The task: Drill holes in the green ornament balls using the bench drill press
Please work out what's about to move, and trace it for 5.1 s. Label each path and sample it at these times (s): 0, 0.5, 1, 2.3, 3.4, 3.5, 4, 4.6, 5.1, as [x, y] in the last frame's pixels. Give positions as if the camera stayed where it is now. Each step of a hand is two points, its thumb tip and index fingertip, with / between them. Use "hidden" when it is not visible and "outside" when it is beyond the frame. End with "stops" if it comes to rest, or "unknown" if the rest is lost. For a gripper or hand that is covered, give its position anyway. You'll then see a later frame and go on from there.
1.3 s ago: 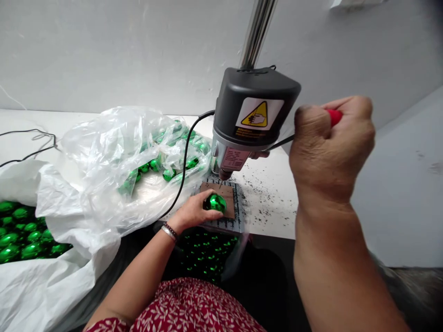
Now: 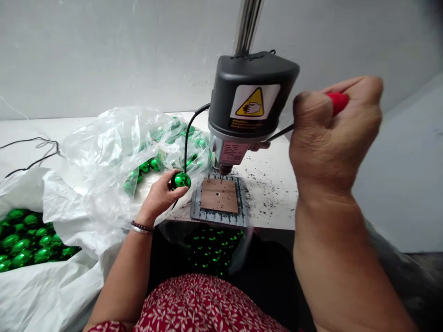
drill press lever with red knob: [336, 102] [338, 103] [339, 103] [314, 176] [340, 112] [339, 112] [338, 115] [335, 116] [336, 119]
green ornament ball: [181, 182] [207, 187] [214, 187] [221, 191] hidden hidden hidden hidden hidden
green ornament ball: hidden hidden hidden hidden hidden hidden [164, 171] [208, 193] [205, 194]
left hand: [185, 188]/[182, 174] [211, 187]/[206, 181] [221, 192]/[217, 183] [225, 200]/[221, 183] [164, 173]/[168, 171] [170, 176]/[173, 177] [174, 174]/[167, 170] [208, 201]/[209, 183] [205, 202]/[209, 186]
right hand: [307, 96]/[310, 106] [300, 93]/[325, 105] [301, 92]/[335, 98] [292, 162]/[291, 167] [307, 98]/[307, 109] [307, 98]/[307, 109] [306, 100]/[307, 112] [310, 103]/[306, 113] [307, 103]/[317, 114]

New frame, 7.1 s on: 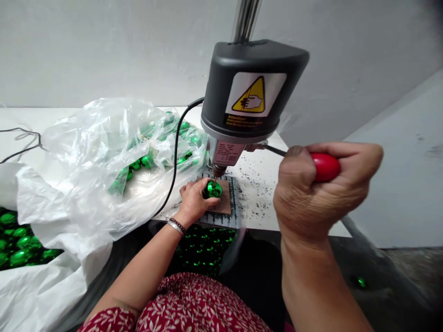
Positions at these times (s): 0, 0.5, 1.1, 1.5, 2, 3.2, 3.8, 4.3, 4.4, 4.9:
drill press lever with red knob: [324, 167] [306, 188] [343, 103] [343, 99] [346, 100] [345, 103] [341, 102] [343, 102] [342, 102] [344, 113]
green ornament ball: [213, 191] [213, 191] [211, 194] [211, 217] hidden hidden hidden hidden hidden hidden
green ornament ball: hidden hidden hidden hidden [146, 164] [197, 194] [202, 190] [205, 189] [206, 189] [212, 190]
left hand: [216, 200]/[212, 183] [216, 200]/[213, 183] [216, 204]/[213, 187] [214, 234]/[214, 203] [146, 170]/[150, 167] [201, 202]/[198, 184] [208, 194]/[205, 183] [210, 194]/[206, 183] [211, 195]/[208, 182] [217, 199]/[214, 179]
right hand: [289, 154]/[299, 157] [281, 172]/[287, 176] [319, 95]/[317, 109] [319, 87]/[319, 106] [314, 92]/[321, 119] [298, 89]/[329, 104] [296, 94]/[335, 101] [298, 90]/[336, 98] [298, 91]/[336, 99] [301, 98]/[332, 112]

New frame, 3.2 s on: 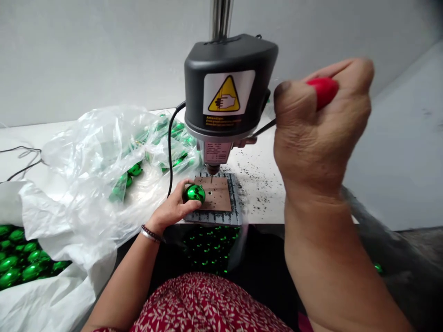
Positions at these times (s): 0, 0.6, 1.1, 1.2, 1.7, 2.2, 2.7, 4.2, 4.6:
drill press lever with red knob: [322, 92] [319, 92] [320, 92] [319, 92] [322, 103] [318, 139] [305, 161] [320, 113] [323, 111]
green ornament ball: [195, 195] [200, 190] [204, 189] [205, 189] [211, 189] [212, 189] [211, 189] [209, 194] [209, 213]
left hand: [199, 202]/[196, 185] [206, 194]/[202, 184] [209, 194]/[205, 183] [210, 194]/[206, 181] [216, 198]/[212, 178] [216, 197]/[213, 181] [216, 197]/[214, 182] [215, 205]/[211, 189] [213, 227]/[211, 201]
right hand: [276, 83]/[307, 95] [275, 87]/[311, 92] [276, 84]/[313, 88] [276, 85]/[312, 89] [279, 92]/[310, 103] [285, 131]/[289, 137] [277, 149]/[285, 155] [290, 104]/[296, 111] [288, 108]/[298, 115]

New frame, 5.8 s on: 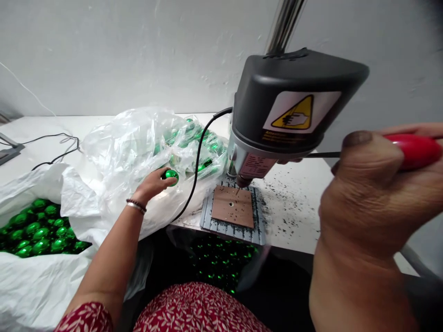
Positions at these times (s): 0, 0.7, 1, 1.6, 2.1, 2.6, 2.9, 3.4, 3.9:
drill press lever with red knob: hidden [406, 154] [406, 154] [405, 159] [406, 159] [406, 159] [403, 163] [387, 185] [366, 202]
green ornament ball: [170, 175] [216, 199] [217, 199] [225, 199] [226, 196] [232, 200] stops
left hand: [174, 180]/[173, 176] [219, 194]/[216, 185] [221, 195]/[218, 185] [228, 208]/[228, 188] [232, 201]/[226, 187] [236, 208]/[235, 192] [237, 210]/[236, 191] [236, 210]/[235, 195] [238, 211]/[235, 195]

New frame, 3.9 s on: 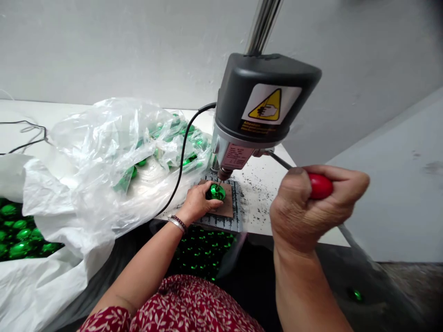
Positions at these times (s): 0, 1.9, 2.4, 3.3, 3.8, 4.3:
drill press lever with red knob: [318, 185] [354, 129] [349, 129] stops
green ornament ball: hidden [132, 172] [138, 170] [169, 185] [198, 188] [206, 190]
left hand: [220, 203]/[218, 188] [135, 178]/[136, 167] [138, 178]/[138, 167] [167, 186]/[173, 172] [200, 185]/[198, 177] [211, 196]/[207, 184]
right hand: [293, 174]/[298, 178] [328, 119]/[345, 134] [328, 111]/[326, 130] [319, 115]/[318, 124] [315, 119]/[328, 126] [319, 118]/[339, 128]

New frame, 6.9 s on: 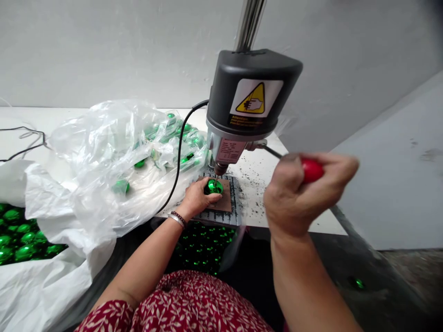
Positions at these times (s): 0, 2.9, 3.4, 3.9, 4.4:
drill press lever with red knob: [310, 170] hidden hidden [321, 136] [325, 131]
green ornament ball: hidden hidden hidden [134, 164] [194, 187]
clear plastic bag of green balls: [126, 162] [115, 141] [123, 157] stops
left hand: [219, 196]/[215, 187] [8, 49]/outside [136, 169]/[138, 170] [139, 167]/[136, 157] [202, 187]/[197, 183]

